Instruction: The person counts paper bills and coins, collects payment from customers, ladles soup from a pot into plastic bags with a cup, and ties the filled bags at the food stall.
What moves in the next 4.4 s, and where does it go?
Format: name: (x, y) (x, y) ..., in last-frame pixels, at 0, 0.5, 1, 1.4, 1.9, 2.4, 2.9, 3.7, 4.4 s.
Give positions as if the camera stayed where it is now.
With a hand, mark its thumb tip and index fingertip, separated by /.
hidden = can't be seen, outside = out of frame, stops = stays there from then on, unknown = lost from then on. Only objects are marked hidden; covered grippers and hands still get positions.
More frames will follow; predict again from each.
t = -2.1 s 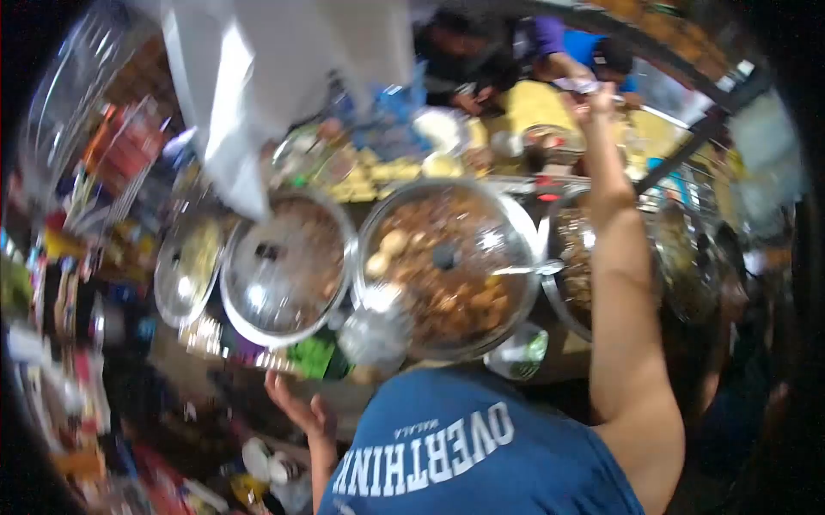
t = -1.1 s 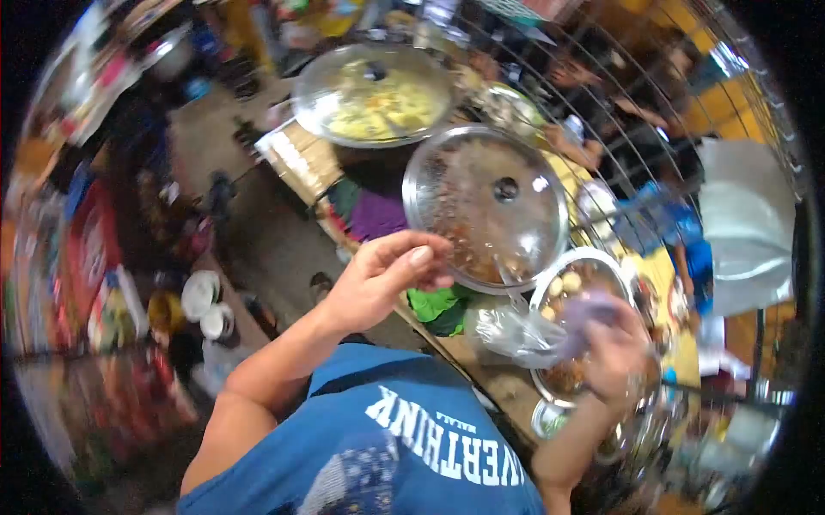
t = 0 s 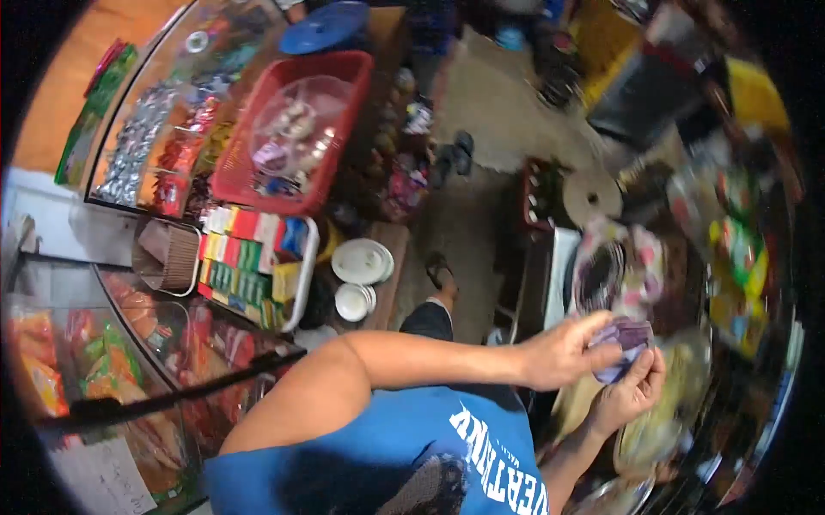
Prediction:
purple paper bill: (623, 345) (366, 95) (277, 156) (247, 83) (333, 31) (333, 31) hidden hidden hidden
round blue plastic lid: (324, 27) (324, 27) (313, 27) outside outside outside (305, 28) (305, 28) hidden
red paper bill: hidden hidden hidden (301, 6) (316, 16) (277, 5) (214, 155) (321, 240) (393, 466)
left hand: (615, 356)/(626, 328) (340, 99)/(343, 99) (268, 155)/(271, 161) (245, 75)/(244, 80) (316, 27)/(306, 32) (270, 19)/(266, 20) (224, 176)/(207, 185) (336, 260)/(337, 264) (408, 460)/(405, 457)
right hand: (649, 354)/(646, 345) (382, 17)/(381, 15) (307, 24)/(306, 23) outside outside outside (291, 95)/(285, 101) (296, 119)/(292, 119) (285, 271)/(282, 267)

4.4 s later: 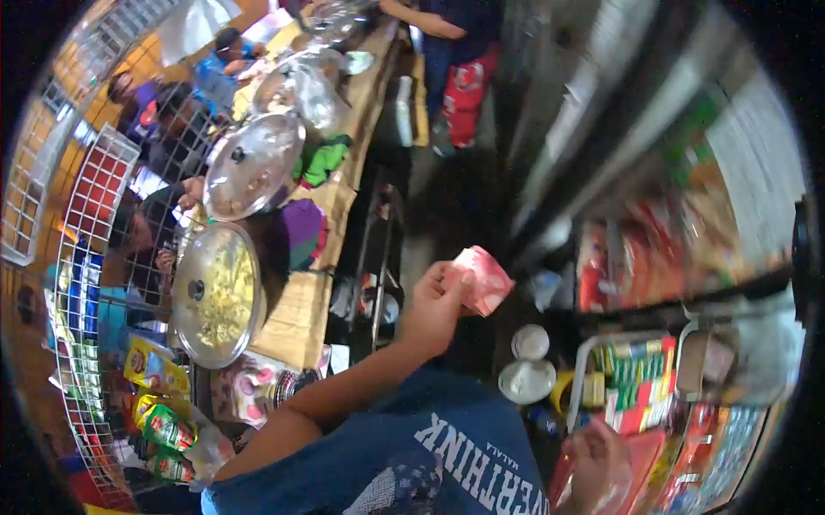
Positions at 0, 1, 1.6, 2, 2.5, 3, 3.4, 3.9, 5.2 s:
red paper bill: (481, 279) (236, 11) (220, 33) hidden hidden hidden hidden hidden hidden
left hand: (466, 275)/(468, 271) (301, 196)/(286, 206) (296, 207)/(275, 213) (294, 203)/(270, 217) (301, 207)/(278, 233) (297, 212)/(287, 223) (332, 256)/(315, 258) (392, 361)/(381, 376) (437, 429)/(446, 434)
right hand: (584, 434)/(587, 436) (245, 13)/(245, 9) (219, 31)/(221, 31) (220, 29)/(224, 28) (267, 40)/(267, 42) outside outside (312, 100)/(300, 108) (293, 372)/(289, 380)

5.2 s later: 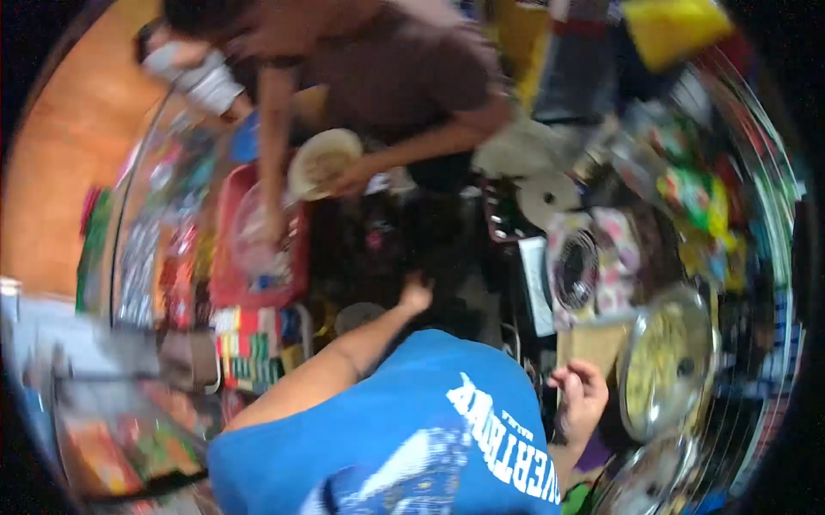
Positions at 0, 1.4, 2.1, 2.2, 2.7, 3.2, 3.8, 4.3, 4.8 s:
left hand: (431, 280)/(420, 273) (485, 300)/(481, 290) (425, 322)/(423, 317) (426, 324)/(423, 317) (455, 295)/(448, 288) (455, 288)/(447, 279) (450, 239)/(440, 232) (451, 178)/(444, 183) (452, 239)/(442, 231)
right hand: (568, 377)/(572, 362) (597, 454)/(605, 451) (603, 429)/(598, 447) (602, 430)/(597, 447) (605, 437)/(593, 443) (601, 434)/(606, 443) (597, 432)/(607, 437) (586, 417)/(594, 430) (596, 441)/(596, 443)

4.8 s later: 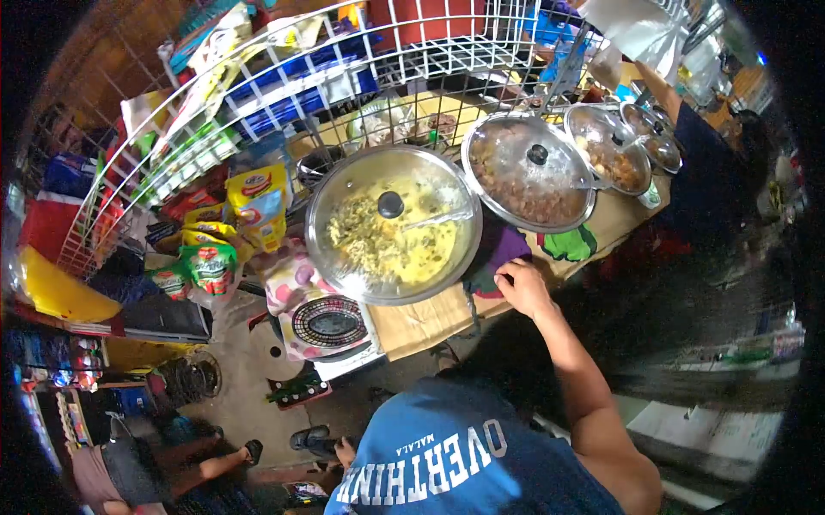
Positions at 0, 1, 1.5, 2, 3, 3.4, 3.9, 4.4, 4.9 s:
left hand: (343, 434)/(338, 440) (342, 428)/(345, 432) (332, 385)/(332, 387) (347, 420)/(347, 427) outside unknown
right hand: (499, 278)/(501, 274) (501, 268)/(506, 264) (500, 268)/(505, 264) (502, 269)/(506, 265) (499, 272)/(501, 271) (497, 265)/(498, 260) (500, 295)/(502, 288) (441, 399)/(443, 394) (467, 419)/(467, 423)

